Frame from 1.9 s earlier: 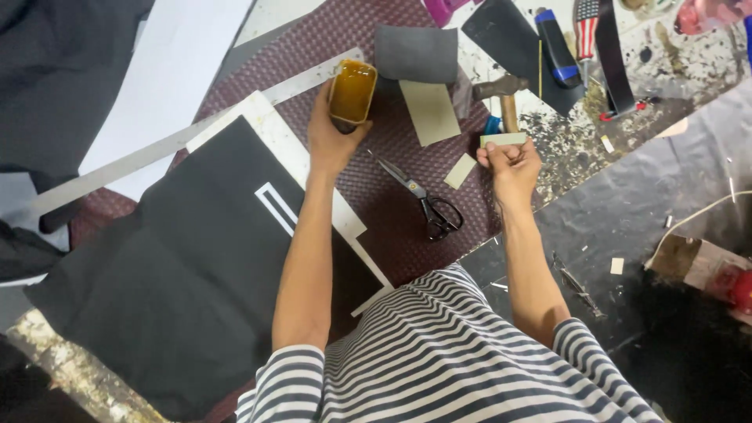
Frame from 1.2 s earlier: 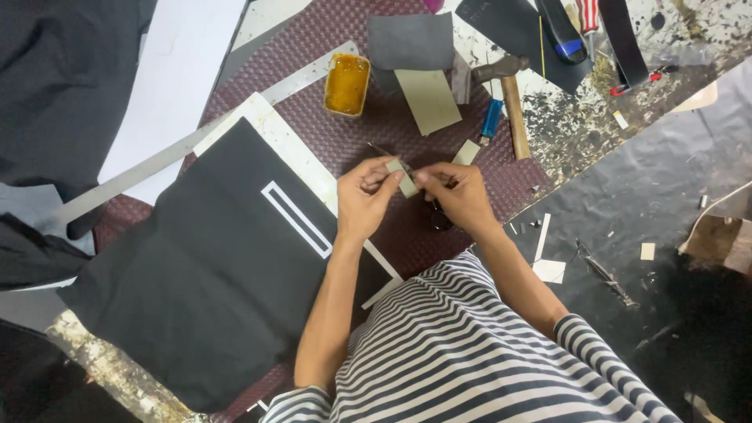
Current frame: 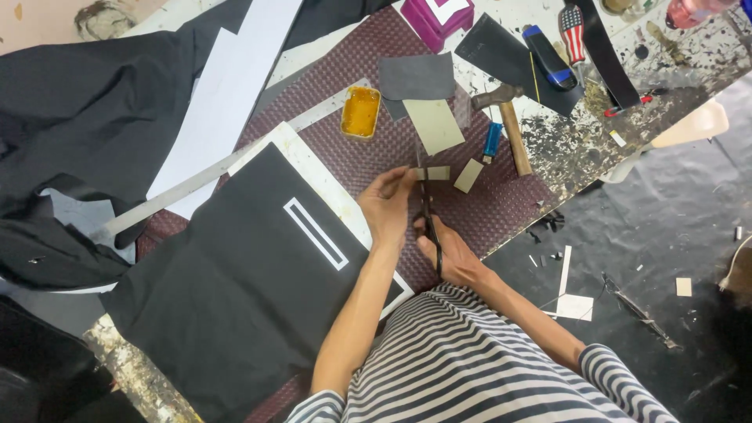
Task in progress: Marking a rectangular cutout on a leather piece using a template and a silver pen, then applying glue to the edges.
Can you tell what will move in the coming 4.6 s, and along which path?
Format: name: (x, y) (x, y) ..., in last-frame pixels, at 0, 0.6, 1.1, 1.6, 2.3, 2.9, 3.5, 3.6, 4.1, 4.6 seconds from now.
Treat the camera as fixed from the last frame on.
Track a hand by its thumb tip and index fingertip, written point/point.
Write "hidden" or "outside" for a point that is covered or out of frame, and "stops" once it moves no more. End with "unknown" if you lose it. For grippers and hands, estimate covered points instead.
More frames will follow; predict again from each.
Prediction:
small beige spreader strip: (430, 174) (431, 171) (411, 171) (409, 183) (411, 184) (414, 184) (415, 190) (416, 189) (397, 200) (368, 196)
black-handled scissors: (427, 209) (431, 203) (436, 203) (426, 222) (425, 217) (426, 214) (426, 212) (427, 210) (450, 195) (425, 208)
left hand: (416, 173)/(409, 169) (419, 171)/(412, 170) (410, 170)/(400, 161) (411, 181)/(404, 170) (407, 180)/(398, 165) (410, 179)/(401, 163) (411, 188)/(405, 170) (409, 189)/(402, 170) (397, 197)/(391, 182) (366, 199)/(359, 190)
right hand: (416, 239)/(414, 226) (424, 231)/(422, 239) (427, 228)/(428, 253) (423, 250)/(424, 252) (420, 249)/(426, 252) (422, 244)/(432, 258) (420, 240)/(429, 248) (420, 241)/(431, 250) (449, 230)/(468, 223) (372, 188)/(366, 182)

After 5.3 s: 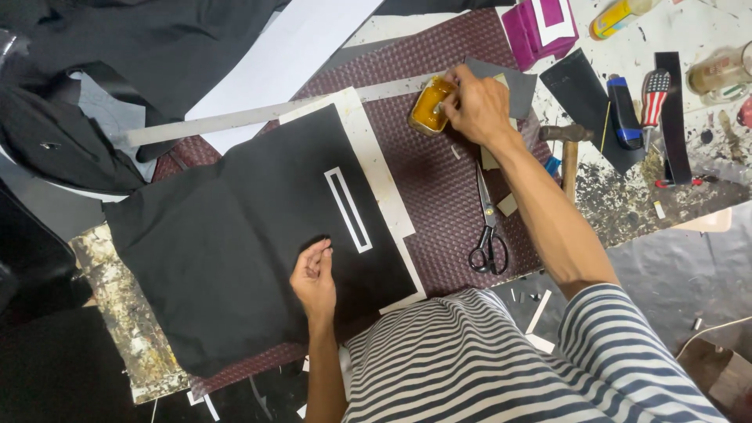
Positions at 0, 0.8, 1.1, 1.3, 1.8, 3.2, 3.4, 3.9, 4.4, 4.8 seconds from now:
small beige spreader strip: (439, 108) (377, 170) (339, 166) (343, 154) (406, 211) (391, 188) (365, 178) (343, 169) stops
black fabric panel: (253, 239) (253, 239) (253, 239) (253, 239) (253, 239) (226, 263) stops
left hand: (327, 251)/(325, 243) (339, 241)/(337, 227) (339, 224)/(330, 205) (355, 226)/(329, 206) (250, 248)/(190, 261) (360, 223)/(342, 217) (353, 231)/(341, 220) (343, 225)/(339, 205) stops
right hand: (454, 102)/(450, 81) (383, 173)/(383, 160) (342, 163)/(340, 155) (351, 152)/(352, 149) (412, 209)/(412, 207) (401, 186)/(402, 182) (373, 177)/(377, 163) (348, 169)/(345, 161) stops

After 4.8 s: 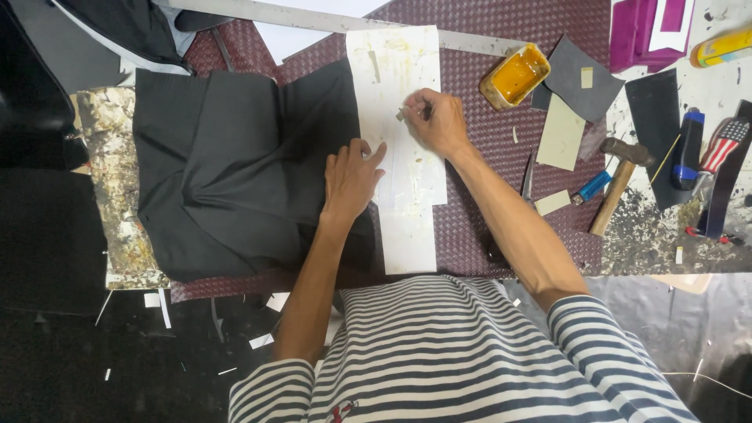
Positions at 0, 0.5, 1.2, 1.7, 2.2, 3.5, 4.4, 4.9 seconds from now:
small beige spreader strip: (401, 115) (402, 116) (395, 111) (398, 115) (395, 144) (411, 168) (396, 181) (401, 142)
right hand: (407, 114)/(406, 105) (406, 118)/(407, 112) (398, 109)/(394, 104) (401, 114)/(397, 110) (400, 145)/(395, 140) (420, 177)/(417, 172) (403, 185)/(400, 183) (405, 148)/(405, 147)

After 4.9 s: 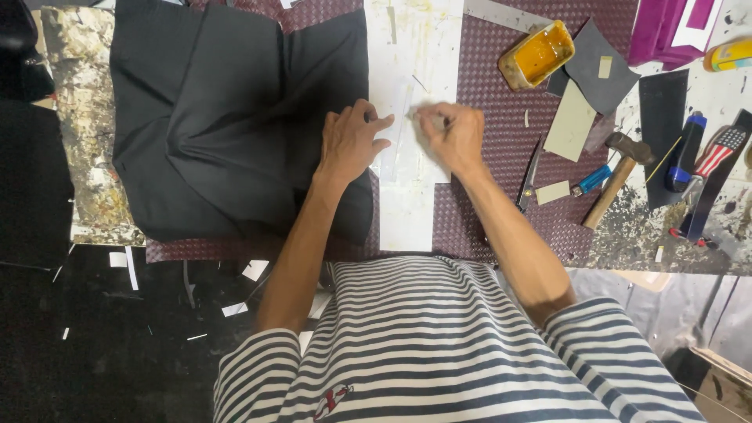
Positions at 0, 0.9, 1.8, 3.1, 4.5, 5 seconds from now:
small beige spreader strip: (412, 114) (404, 111) (395, 176) (383, 177) (393, 99) (449, 115)
left hand: (385, 143)/(390, 124) (385, 144)/(391, 125) (385, 143)/(390, 125) (384, 137)/(391, 128) (369, 131)/(390, 126) (362, 134)/(390, 124)
right hand: (416, 121)/(415, 120) (412, 112)/(411, 111) (397, 176)/(394, 175) (378, 176)/(384, 184) (408, 91)/(398, 95) (541, 56)/(541, 53)

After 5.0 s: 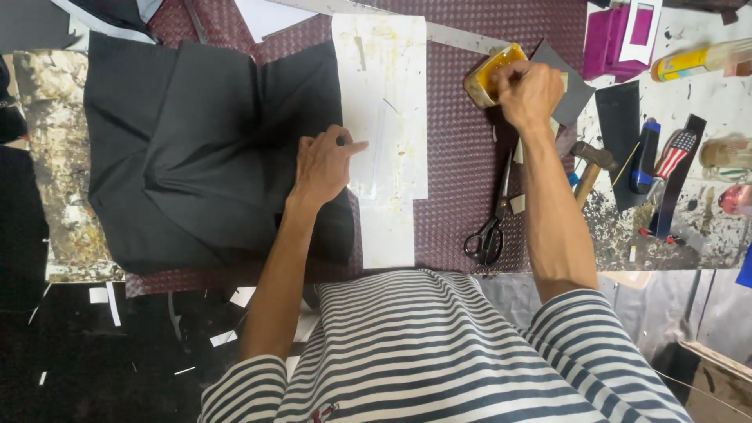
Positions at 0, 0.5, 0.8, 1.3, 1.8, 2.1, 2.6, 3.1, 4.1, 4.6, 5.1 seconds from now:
small beige spreader strip: (421, 132) (474, 144) (392, 125) (370, 118) (365, 161) (364, 171) (360, 191) (377, 100) (359, 178) (370, 200) (376, 204)
left hand: (339, 155)/(366, 144) (341, 153)/(365, 149) (350, 158)/(364, 146) (349, 163)/(354, 147) (350, 161)/(346, 150) stops
right hand: (503, 73)/(502, 71) (488, 136)/(481, 133) (395, 129)/(399, 120) (378, 113)/(375, 109) (370, 162)/(369, 162) (367, 176)/(365, 177) (365, 192)/(366, 193) (381, 96)/(377, 97) (363, 179)/(363, 180) (368, 199)/(384, 202) (378, 200)/(383, 205)

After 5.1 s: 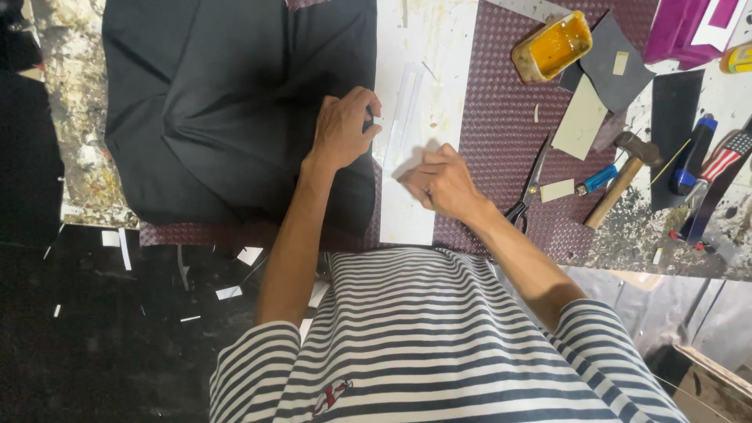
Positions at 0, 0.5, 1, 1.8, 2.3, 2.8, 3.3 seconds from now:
small beige spreader strip: (402, 180) (520, 147) (523, 138) stops
black fabric panel: (237, 112) (237, 112) (237, 112) (237, 101) (248, 107) stops
white rectangular frame template: (402, 118) (402, 118) (402, 118) (402, 118) (593, 80) (596, 159) (561, 158)
glue-stained white board: (419, 112) (419, 112) (419, 112) (424, 103) (637, 130) (611, 173) (593, 170)
left hand: (377, 130)/(377, 117) (377, 128)/(382, 116) (371, 167)/(371, 130) (371, 188)/(362, 139) (375, 187)/(362, 140) (421, 193)/(425, 164) (504, 205)/(511, 170)
right hand: (405, 176)/(409, 181) (529, 150)/(536, 148) (441, 197)/(450, 182) (432, 208)/(440, 198) (616, 239)/(630, 225) (566, 246)/(574, 241) (549, 236)/(570, 241)

